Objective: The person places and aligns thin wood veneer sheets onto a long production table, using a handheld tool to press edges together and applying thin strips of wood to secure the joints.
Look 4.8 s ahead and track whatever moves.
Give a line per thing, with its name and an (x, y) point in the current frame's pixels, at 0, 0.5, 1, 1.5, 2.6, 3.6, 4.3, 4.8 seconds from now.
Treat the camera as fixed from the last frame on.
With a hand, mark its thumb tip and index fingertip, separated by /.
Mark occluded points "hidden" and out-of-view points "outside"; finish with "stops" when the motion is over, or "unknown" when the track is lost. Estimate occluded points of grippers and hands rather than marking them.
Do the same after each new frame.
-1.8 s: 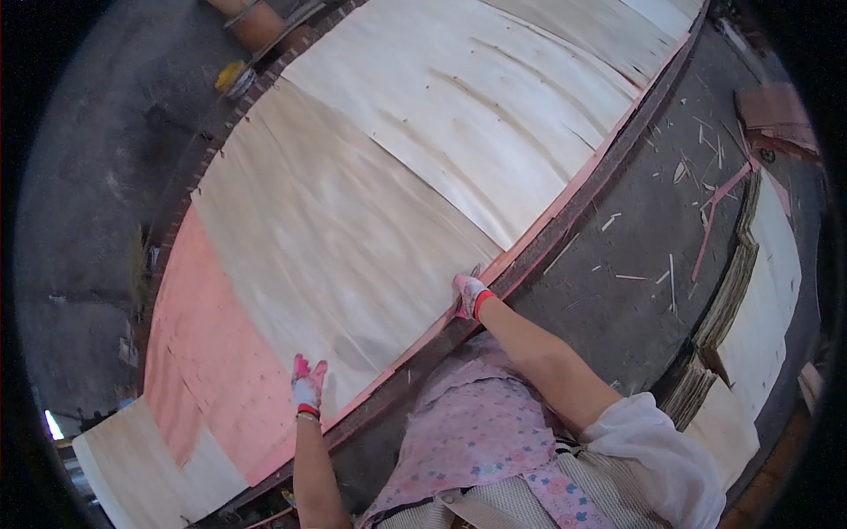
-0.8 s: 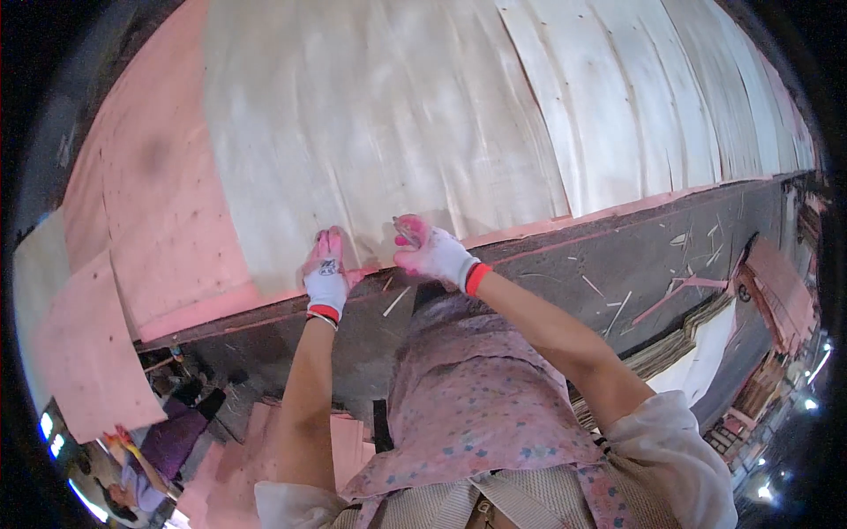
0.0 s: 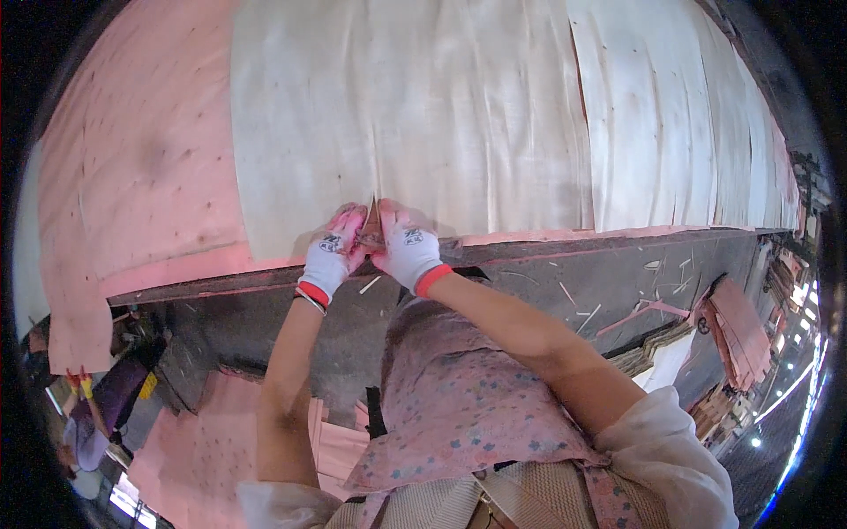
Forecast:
pale beige veneer sheet with a split: (404, 106) (409, 109) (407, 114) (409, 120) (407, 125) (413, 114) stops
flat metal knife: (372, 238) (382, 220) (385, 218) (378, 216) (406, 194) (479, 189) stops
left hand: (357, 246)/(359, 214) (369, 256)/(363, 216) (370, 248)/(363, 215) (354, 238)/(353, 213) (390, 242)/(371, 214) (382, 236)/(371, 232) (362, 218)/(349, 227) (352, 221)/(339, 220)
right hand: (379, 256)/(386, 209) (385, 243)/(389, 206) (382, 234)/(395, 225) (378, 233)/(392, 219) (392, 206)/(409, 207) (453, 167)/(451, 179) stops

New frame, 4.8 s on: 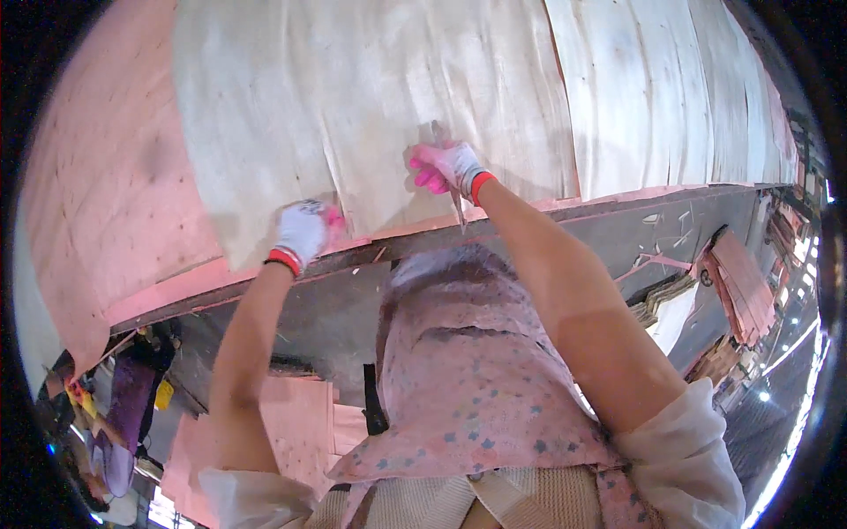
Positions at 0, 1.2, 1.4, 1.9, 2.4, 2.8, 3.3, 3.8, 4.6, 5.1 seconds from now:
pale beige veneer sheet with a split: (371, 93) (382, 92) (364, 93) outside stops
tan veneer sheet with three knots: (721, 82) (721, 82) (721, 82) (721, 82) (721, 82) (721, 82) (721, 82) (721, 82) (738, 130) (736, 112)
flat metal knife: (447, 169) (459, 163) (453, 168) (448, 168) (439, 175) (576, 255) (633, 297) (675, 254) (718, 192) (709, 185)
left hand: (322, 215)/(310, 215) (203, 154)/(195, 164) (224, 175)/(220, 172) (365, 272)/(353, 236) (432, 313)/(418, 296) (548, 297)/(543, 273) (634, 250)/(634, 233) (676, 206)/(671, 193) (707, 153)/(705, 157) (719, 168)/(710, 163)
right hand: (416, 151)/(419, 164) (407, 152)/(410, 164) (426, 150)/(429, 163) (414, 151)/(417, 163) (433, 192)/(437, 166) (618, 268)/(613, 256) (637, 290)/(635, 288) (678, 248)/(675, 246) (717, 186)/(721, 177) (710, 185)/(710, 172)

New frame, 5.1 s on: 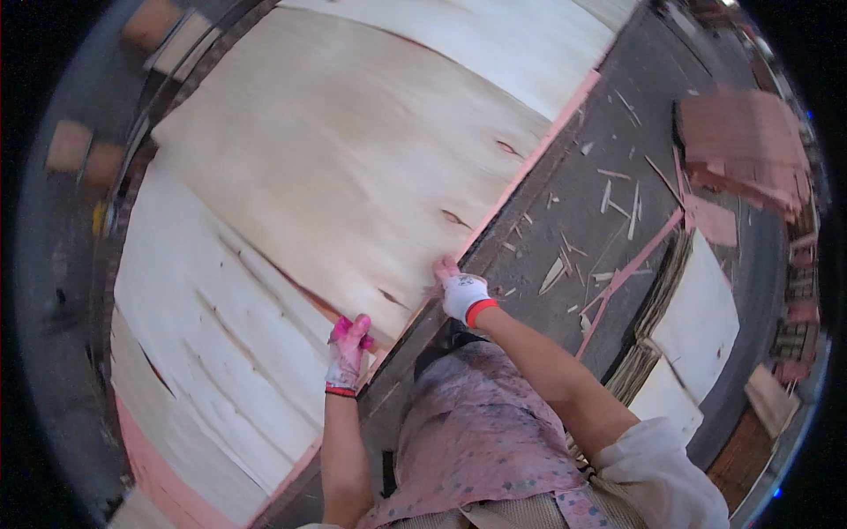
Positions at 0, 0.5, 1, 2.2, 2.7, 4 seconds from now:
tan veneer sheet with three knots: (344, 152) (349, 183) (352, 183) (352, 190) (350, 200) (341, 149)
flat metal knife: (450, 288) (456, 290) (444, 289) (400, 301) (410, 330) (553, 358)
left hand: (365, 319)/(363, 321) (368, 317)/(362, 327) (376, 324)/(373, 322) (354, 319)/(353, 316) (362, 324)/(351, 311) (336, 295)/(336, 286)
right hand: (446, 290)/(439, 264) (454, 293)/(448, 262) (438, 305)/(435, 275) (380, 305)/(390, 310) (398, 344)/(391, 337) (536, 357)/(539, 355)

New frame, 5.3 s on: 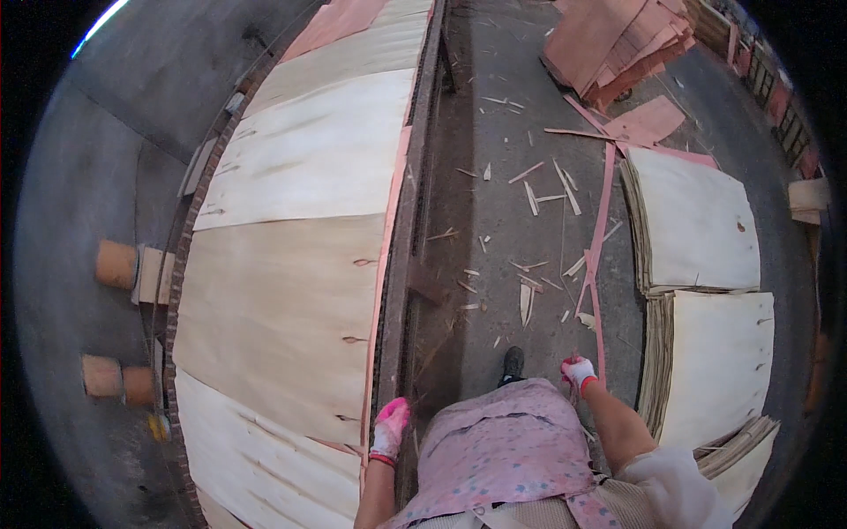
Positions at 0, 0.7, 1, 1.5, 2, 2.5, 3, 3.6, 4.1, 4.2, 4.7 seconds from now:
flat metal knife: hidden hidden hidden (463, 136) (410, 133) (433, 141) (404, 115) (423, 159) (414, 157) (412, 156) (407, 171)
thin pink wood strip: (398, 172) (398, 172) (398, 172) (398, 172) (403, 177) (420, 171) (371, 281) (402, 242) (369, 200) (377, 199) (430, 181)
left hand: (401, 404)/(400, 398) (448, 302)/(436, 289) (419, 237)/(403, 224) (407, 220)/(398, 227) (420, 221)/(394, 218) (419, 221)/(394, 219) (380, 258)/(384, 256) (422, 222)/(431, 226) (393, 187)/(396, 187) (398, 188)/(399, 189) (449, 188)/(444, 199)
right hand: (561, 365)/(562, 363) (581, 378)/(579, 378) (590, 329)/(588, 326) (463, 143)/(458, 136) (414, 145)/(410, 148) (439, 145)/(443, 142) (403, 119)/(392, 122) (418, 158)/(403, 164) (407, 162)/(411, 172) (406, 165)/(412, 172) (419, 173)/(418, 180)

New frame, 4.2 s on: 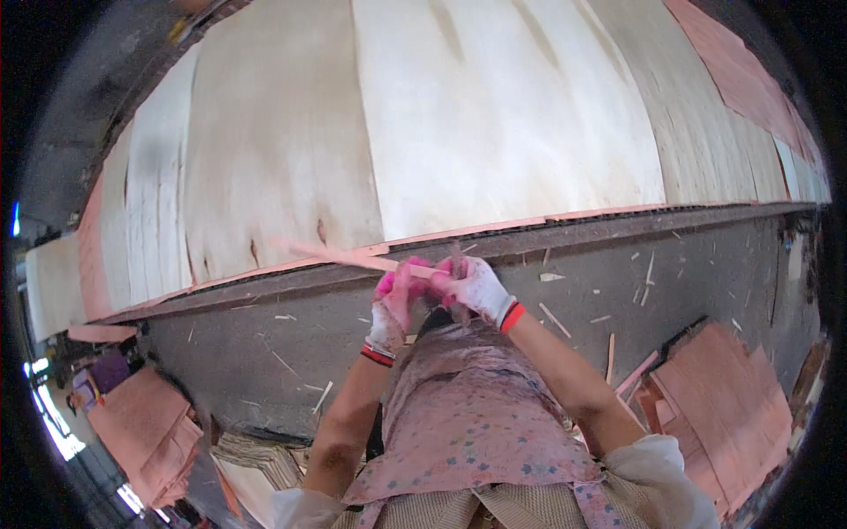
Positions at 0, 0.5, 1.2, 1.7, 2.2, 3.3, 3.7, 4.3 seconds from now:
flat metal knife: (459, 278) (403, 301) (291, 317) (343, 207) (348, 203) (170, 317) (224, 261) (316, 252)
thin pink wood strip: (364, 261) (376, 349) (250, 345) (216, 373) (206, 356) (152, 318) (159, 340) (153, 359)
left hand: (399, 273)/(410, 264) (385, 360)/(378, 349) (253, 345)/(267, 345) (218, 345)/(223, 341) (211, 339)/(218, 338) (154, 319)/(164, 316) (164, 309)/(168, 310) (158, 330)/(163, 332)
right hand: (432, 280)/(434, 281) (392, 327)/(394, 317) (267, 309)/(271, 311) (329, 202)/(333, 203) (322, 212)/(331, 206) (159, 299)/(162, 301) (216, 248)/(221, 244) (307, 245)/(319, 246)

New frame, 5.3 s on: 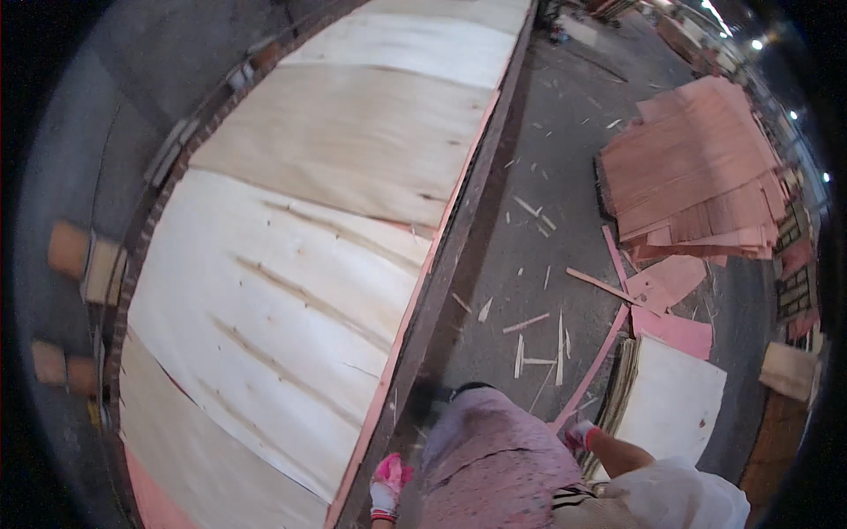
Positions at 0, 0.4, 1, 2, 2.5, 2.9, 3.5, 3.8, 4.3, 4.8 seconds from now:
flat metal knife: hidden hidden hidden (720, 200) (730, 223) (709, 165) (695, 181) (672, 164) (643, 64) outside
thin pink wood strip: (394, 473) (436, 428) (647, 222) (648, 92) (679, 98) (710, 126) (693, 71) (679, 39) hidden hidden
large pink veneer sheet: (686, 161) (686, 161) (686, 161) (686, 161) (718, 155) (721, 125) (717, 89) (708, 53) (656, 25) outside
left hand: (393, 460)/(395, 457) (450, 426)/(446, 415) (669, 165)/(654, 165) (654, 82)/(649, 90) (688, 106)/(679, 104) (724, 144)/(718, 129) (698, 85)/(694, 87) (682, 42)/(685, 39) outside outside
right hand: (560, 438)/(561, 441) (572, 438)/(572, 435) (640, 265)/(632, 254) (715, 192)/(716, 195) (728, 215)/(730, 225) (706, 156)/(706, 160) (695, 177)/(695, 177) (676, 163)/(677, 165) (651, 62)/(648, 60) outside

